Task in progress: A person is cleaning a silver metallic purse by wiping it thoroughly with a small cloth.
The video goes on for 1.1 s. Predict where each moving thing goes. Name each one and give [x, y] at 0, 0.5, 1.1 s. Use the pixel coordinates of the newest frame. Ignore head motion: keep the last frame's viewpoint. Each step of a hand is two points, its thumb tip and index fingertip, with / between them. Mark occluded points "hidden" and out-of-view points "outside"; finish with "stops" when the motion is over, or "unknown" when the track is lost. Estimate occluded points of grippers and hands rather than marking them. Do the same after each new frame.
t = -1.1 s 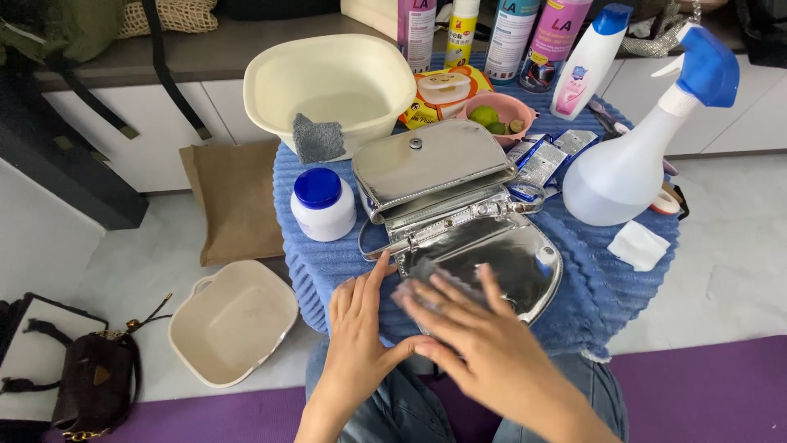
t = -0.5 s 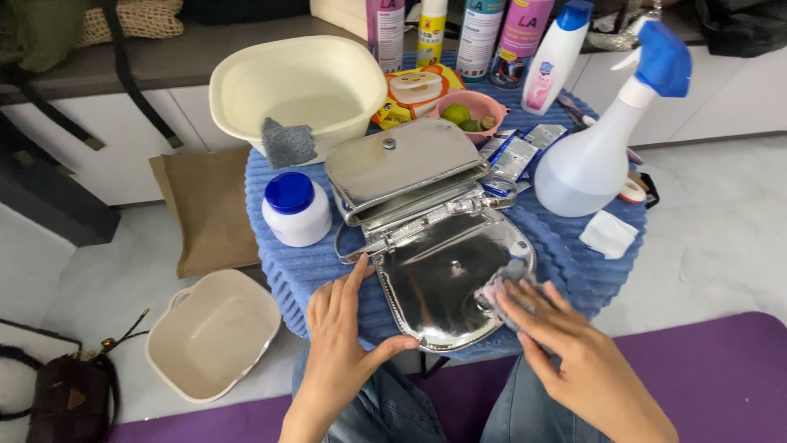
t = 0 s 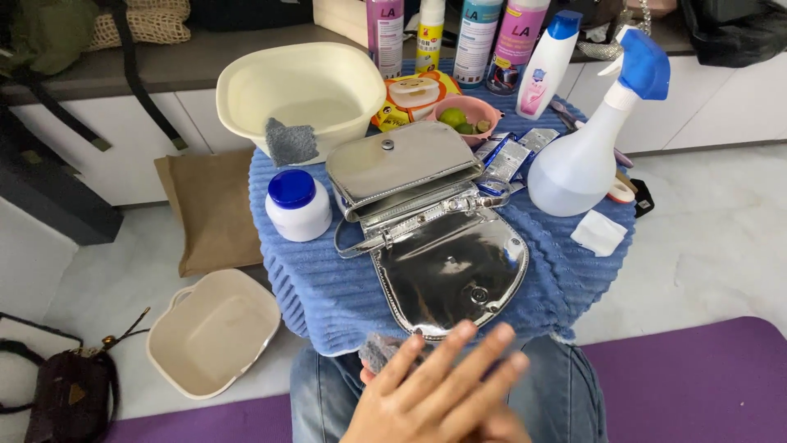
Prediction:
small gray and pink cloth: [473, 311] [442, 344] [676, 317]
left hand: [489, 398]/[520, 362] [466, 410]/[494, 387] [361, 386]/[339, 331]

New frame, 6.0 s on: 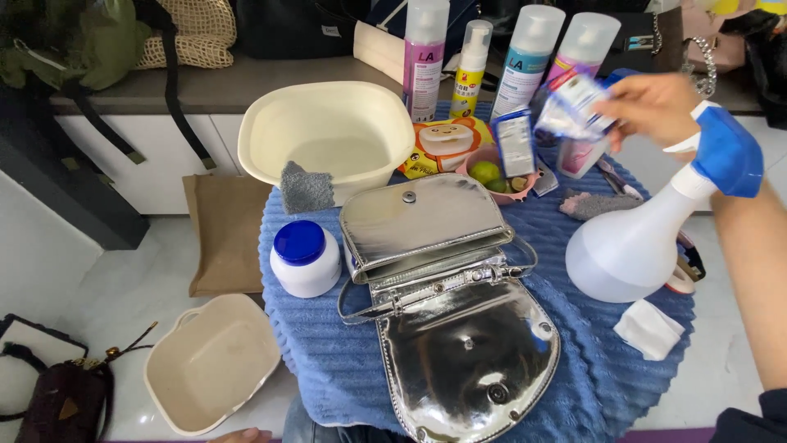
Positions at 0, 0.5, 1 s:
strip of blue and white sachets: [556, 121] [581, 91] [461, 182]
right hand: [604, 110]/[599, 106] outside [487, 176]/[492, 189]

